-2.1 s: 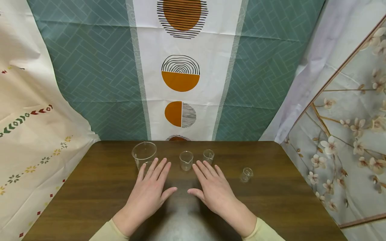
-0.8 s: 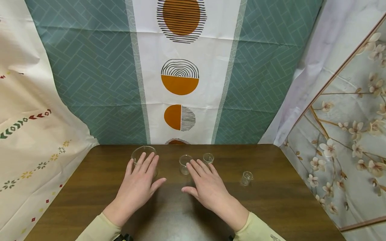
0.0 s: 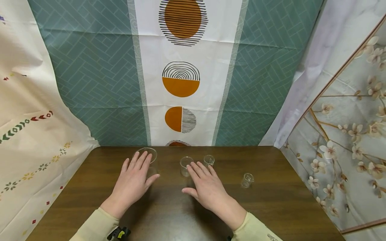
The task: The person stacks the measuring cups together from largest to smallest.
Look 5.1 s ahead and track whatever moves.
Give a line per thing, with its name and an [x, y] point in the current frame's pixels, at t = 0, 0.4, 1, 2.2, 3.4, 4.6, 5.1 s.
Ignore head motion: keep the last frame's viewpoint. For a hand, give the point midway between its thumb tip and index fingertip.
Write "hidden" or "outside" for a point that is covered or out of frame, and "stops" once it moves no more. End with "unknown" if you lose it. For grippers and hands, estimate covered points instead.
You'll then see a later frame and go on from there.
large clear glass beaker: [147, 163] [147, 163] [147, 163] [155, 168] [163, 172] [169, 177] [168, 177]
left hand: [152, 165] [151, 166] [152, 169] [161, 177] [168, 183] [168, 179] [162, 172]

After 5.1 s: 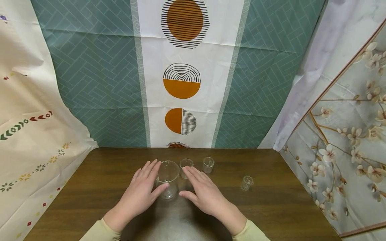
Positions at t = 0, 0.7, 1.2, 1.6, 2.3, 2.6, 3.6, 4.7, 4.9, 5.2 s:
large clear glass beaker: [168, 179] [169, 180] [172, 183] [174, 184] [178, 186] [178, 187] [179, 189] stops
left hand: [162, 174] [163, 174] [167, 175] [170, 177] [175, 178] [176, 179] [177, 182] stops
right hand: [180, 181] [177, 182] [179, 184] [183, 186] [187, 186] unknown

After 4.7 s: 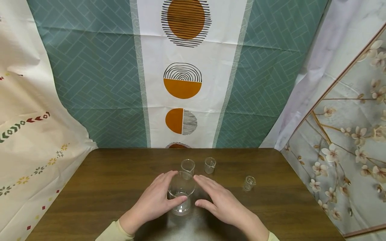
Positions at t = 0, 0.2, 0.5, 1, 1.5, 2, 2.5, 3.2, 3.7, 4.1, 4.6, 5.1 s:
right hand: [193, 190] [194, 188] [196, 184] [197, 179] [197, 175] [196, 173] [195, 169] [192, 167] [190, 166] unknown

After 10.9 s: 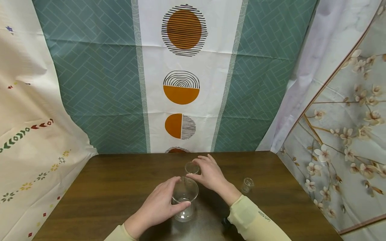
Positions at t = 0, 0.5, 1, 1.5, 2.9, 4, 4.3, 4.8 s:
medium clear glass beaker: [192, 171] [193, 171] [193, 171] [195, 172] [199, 173] [202, 173] stops
right hand: [188, 170] [189, 170] [189, 170] [191, 170] [194, 171] [198, 171] [199, 172] [199, 175]

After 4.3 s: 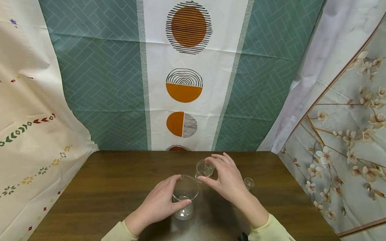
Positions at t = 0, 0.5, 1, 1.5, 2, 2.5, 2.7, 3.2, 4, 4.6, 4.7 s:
medium clear glass beaker: [204, 172] [204, 174] [201, 176] [199, 179] [195, 182] [192, 185] [191, 186] [190, 188] stops
right hand: [201, 171] [200, 174] [197, 177] [194, 179] [190, 182] [188, 186] [187, 186] [186, 189] [184, 191] [184, 188] [183, 188]

